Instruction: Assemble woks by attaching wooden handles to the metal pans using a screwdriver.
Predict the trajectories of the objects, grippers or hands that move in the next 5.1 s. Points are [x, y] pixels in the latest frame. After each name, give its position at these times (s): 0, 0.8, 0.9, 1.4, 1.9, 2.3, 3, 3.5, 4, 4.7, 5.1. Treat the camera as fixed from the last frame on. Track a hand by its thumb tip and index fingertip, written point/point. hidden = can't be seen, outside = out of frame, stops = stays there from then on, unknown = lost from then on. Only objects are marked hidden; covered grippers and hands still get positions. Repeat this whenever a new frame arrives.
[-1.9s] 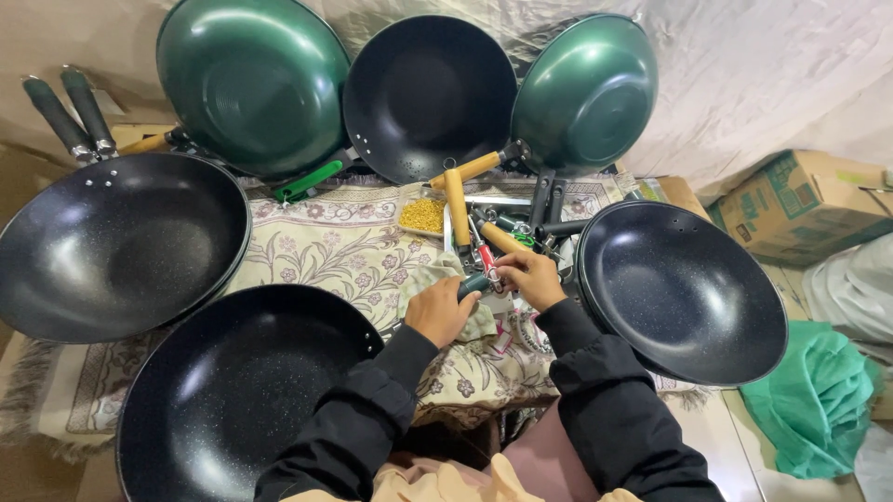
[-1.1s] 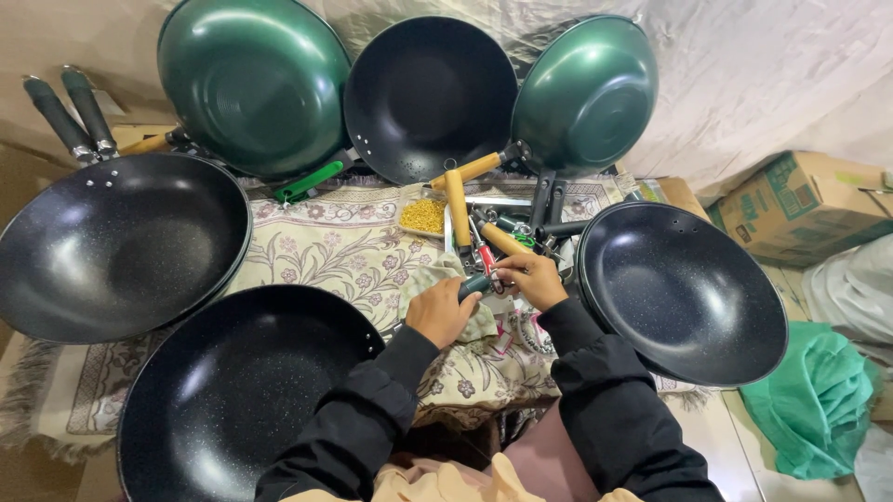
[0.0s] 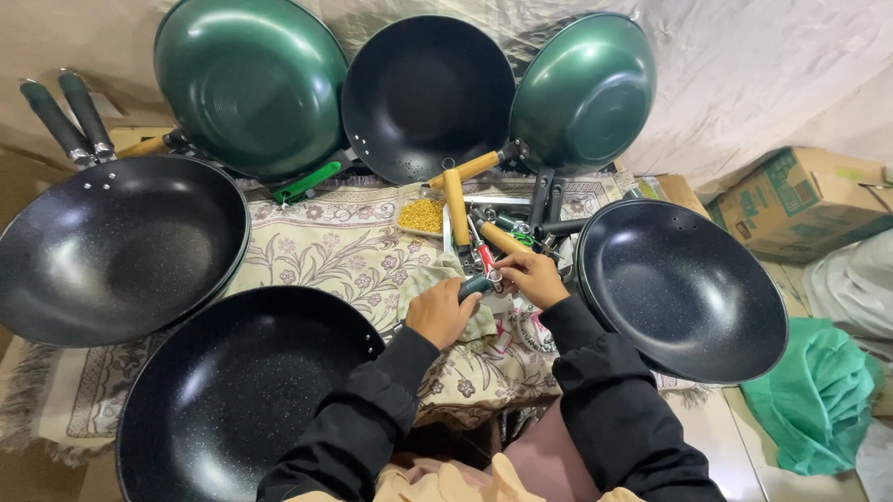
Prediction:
black wok with dark green-tipped handle: [251, 397] [251, 396] [252, 398] [252, 399] [251, 400] [252, 399] [252, 400] [260, 401] [258, 404] [280, 386] [286, 389]
metal hanging-ring screw: [495, 276] [496, 275] [496, 276] [495, 275] [495, 276] [496, 276] [494, 276] [495, 275] [494, 274] [510, 267] [503, 258]
left hand: [478, 294]/[461, 285] [478, 294]/[462, 285] [477, 295]/[461, 286] [477, 294]/[461, 285] [476, 294]/[461, 285] [477, 295]/[462, 286] [475, 295]/[461, 288] [453, 322]/[438, 314] [447, 324]/[430, 328] [438, 321]/[432, 306] [424, 320]/[411, 307]
right hand: [502, 270]/[495, 263] [501, 269]/[496, 257] [503, 270]/[496, 260] [496, 270]/[492, 262] [501, 270]/[495, 262] [496, 280]/[489, 268] [498, 278]/[489, 267] [495, 270]/[493, 261] [492, 278]/[489, 261] [504, 263]/[505, 257] [506, 259]/[508, 247]

